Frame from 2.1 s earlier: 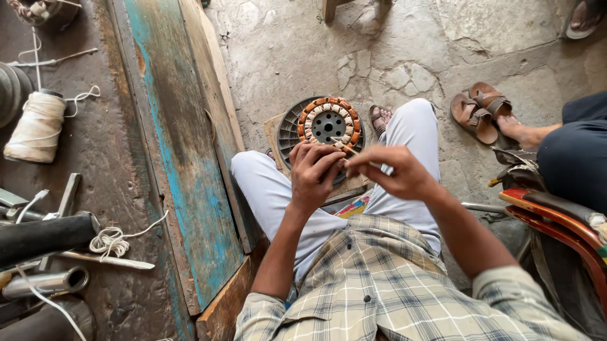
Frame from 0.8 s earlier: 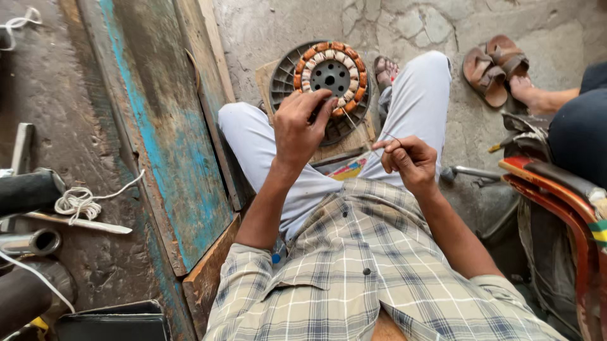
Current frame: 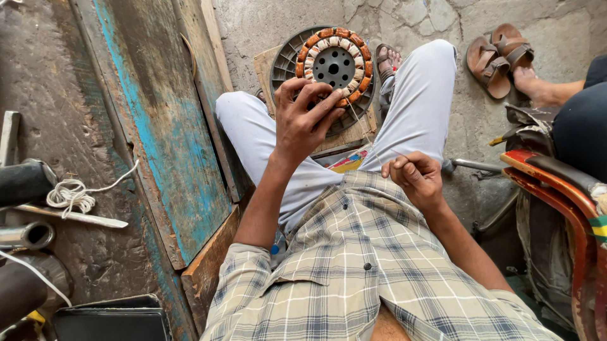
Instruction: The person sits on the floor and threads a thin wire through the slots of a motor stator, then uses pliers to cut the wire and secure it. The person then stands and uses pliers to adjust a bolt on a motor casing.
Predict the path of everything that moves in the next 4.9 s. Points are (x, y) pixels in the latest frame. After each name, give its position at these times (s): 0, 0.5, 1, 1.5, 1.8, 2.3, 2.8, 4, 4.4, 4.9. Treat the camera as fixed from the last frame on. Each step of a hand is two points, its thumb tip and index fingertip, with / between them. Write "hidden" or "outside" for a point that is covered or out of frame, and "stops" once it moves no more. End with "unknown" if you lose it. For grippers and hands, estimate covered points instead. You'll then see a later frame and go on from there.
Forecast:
copper-wound motor stator: (333, 68) (333, 67) (331, 68) (340, 58) stops
piece of white binding thread: (363, 131) (367, 125) (367, 133) (372, 164) (335, 129) (302, 121) (315, 106) (328, 138) (332, 123) (333, 116)
thin copper wire needle: (402, 157) (413, 142) (401, 151) (386, 163) (377, 170) hidden hidden hidden (339, 154) (337, 146)
left hand: (344, 111)/(341, 93) (344, 107)/(343, 93) (340, 107)/(334, 89) (362, 136)/(378, 128) (366, 179)/(368, 166) (319, 154)/(320, 147) (319, 124)/(321, 113) (329, 186)/(328, 173) (329, 164)/(330, 154) (328, 152)/(321, 144)
right hand: (411, 168)/(398, 167) (425, 155)/(410, 153) (426, 168)/(412, 166) (422, 196)/(404, 192) (422, 175)/(402, 163) (302, 219)/(299, 219) (307, 203)/(307, 209) (343, 167)/(339, 165) (349, 151)/(350, 144) (347, 139)/(346, 134)

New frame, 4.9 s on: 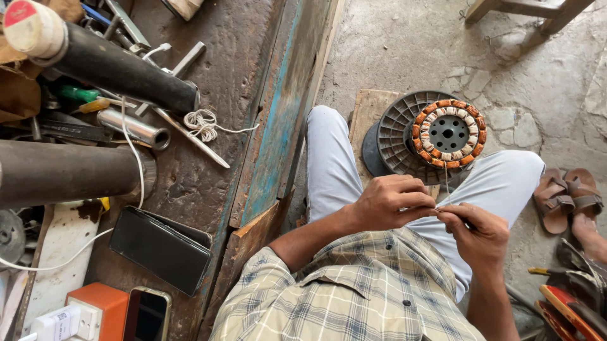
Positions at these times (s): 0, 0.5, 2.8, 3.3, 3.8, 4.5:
copper-wound motor stator: (449, 134) (449, 134) (450, 102) (447, 112) (419, 108) (419, 108)
piece of white binding thread: (447, 185) (450, 180) hidden hidden (446, 160) (395, 181)
thin copper wire needle: (437, 211) (445, 195) hidden hidden hidden hidden
left hand: (434, 213)/(431, 203) (432, 199)/(427, 191) unknown
right hand: (443, 209)/(445, 205) (453, 200)/(457, 196) (416, 42)/(427, 53) (443, 66)/(439, 76) (527, 150)/(512, 152) (380, 263)/(379, 255)

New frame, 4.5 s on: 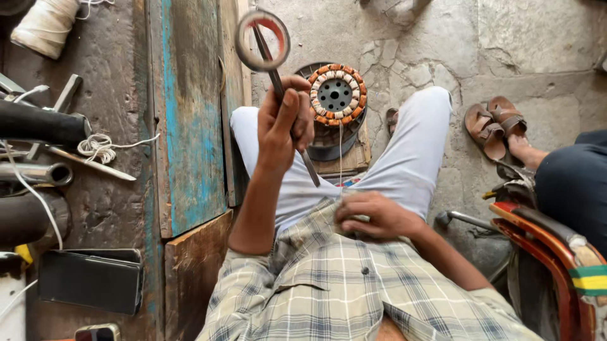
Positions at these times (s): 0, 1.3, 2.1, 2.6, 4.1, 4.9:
copper-wound motor stator: (335, 95) (335, 95) (335, 95) (335, 95) (329, 92) (328, 81)
large metal scissors: (284, 102) (413, 247) (237, 131) (234, 131) (406, 135) (389, 120)
black tape roll with red core: (263, 41) hidden (258, 102) hidden hidden hidden
piece of white binding thread: (340, 156) (341, 152) hidden hidden hidden (324, 121)
left hand: (287, 93)/(307, 84) (398, 245)/(414, 242) (238, 116)/(255, 109) (225, 128)/(254, 127) (342, 129)/(332, 134) (329, 87)/(322, 85)
right hand: (345, 228)/(342, 221) (428, 148)/(409, 150) (274, 100)/(266, 90) unknown

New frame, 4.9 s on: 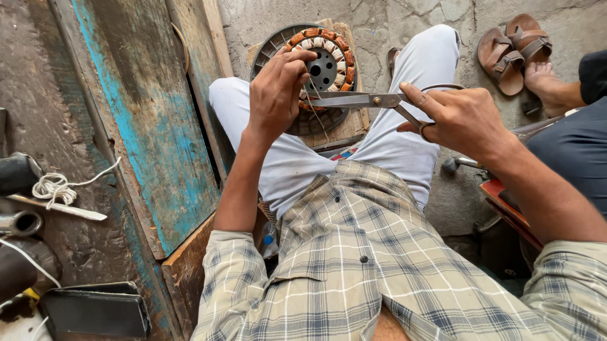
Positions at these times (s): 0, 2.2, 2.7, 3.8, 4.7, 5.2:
large metal scissors: (387, 100) hidden outside stops
piece of white binding thread: (315, 95) (300, 109) (300, 122) (317, 131) (325, 130) (327, 122)
thin copper wire needle: hidden hidden (315, 150) (326, 126) (321, 126) (319, 118)
left hand: (313, 72)/(305, 70) (255, 115)/(263, 115) (246, 125)/(260, 122) (311, 140)/(309, 134) (313, 131)/(313, 127) (312, 127)/(310, 121)

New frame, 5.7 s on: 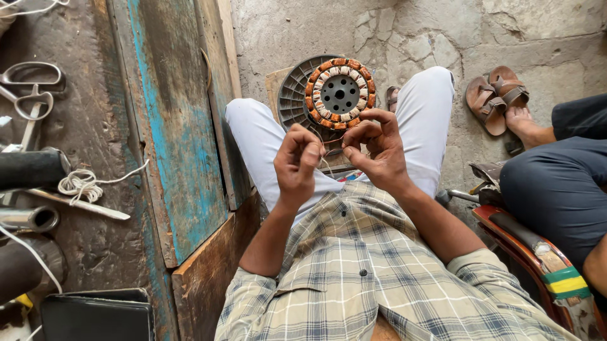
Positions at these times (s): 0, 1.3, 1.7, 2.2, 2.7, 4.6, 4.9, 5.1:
copper-wound motor stator: (340, 94) (340, 94) (341, 83) (351, 100) (322, 65) hidden hidden hidden
piece of white binding thread: (326, 163) hidden (269, 84) hidden hidden hidden hidden hidden
left hand: (319, 144)/(320, 145) (359, 169)/(352, 143) (257, 45)/(254, 40) outside outside unknown
right hand: (347, 151)/(364, 114) (379, 138)/(373, 135) (341, 98)/(323, 55) (361, 101)/(326, 62) (305, 68)/(305, 51) outside unknown

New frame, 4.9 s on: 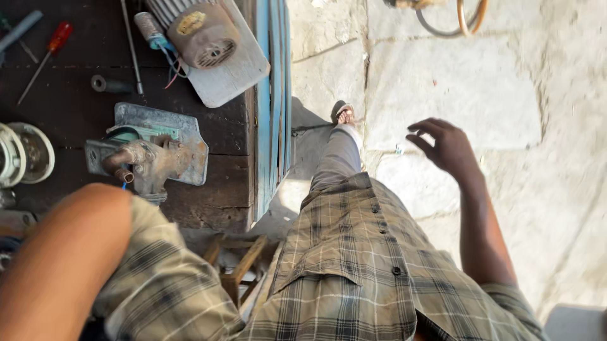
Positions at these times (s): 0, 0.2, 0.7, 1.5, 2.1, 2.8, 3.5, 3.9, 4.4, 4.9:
ribbed pump motor on base plate: (194, 27) (194, 27) (194, 27) (181, 10) outside outside stops
left hand: outside (168, 73)/(176, 67) outside outside outside outside outside outside outside outside
right hand: (408, 138)/(411, 130) (391, 90)/(390, 82) outside outside outside outside outside outside outside outside

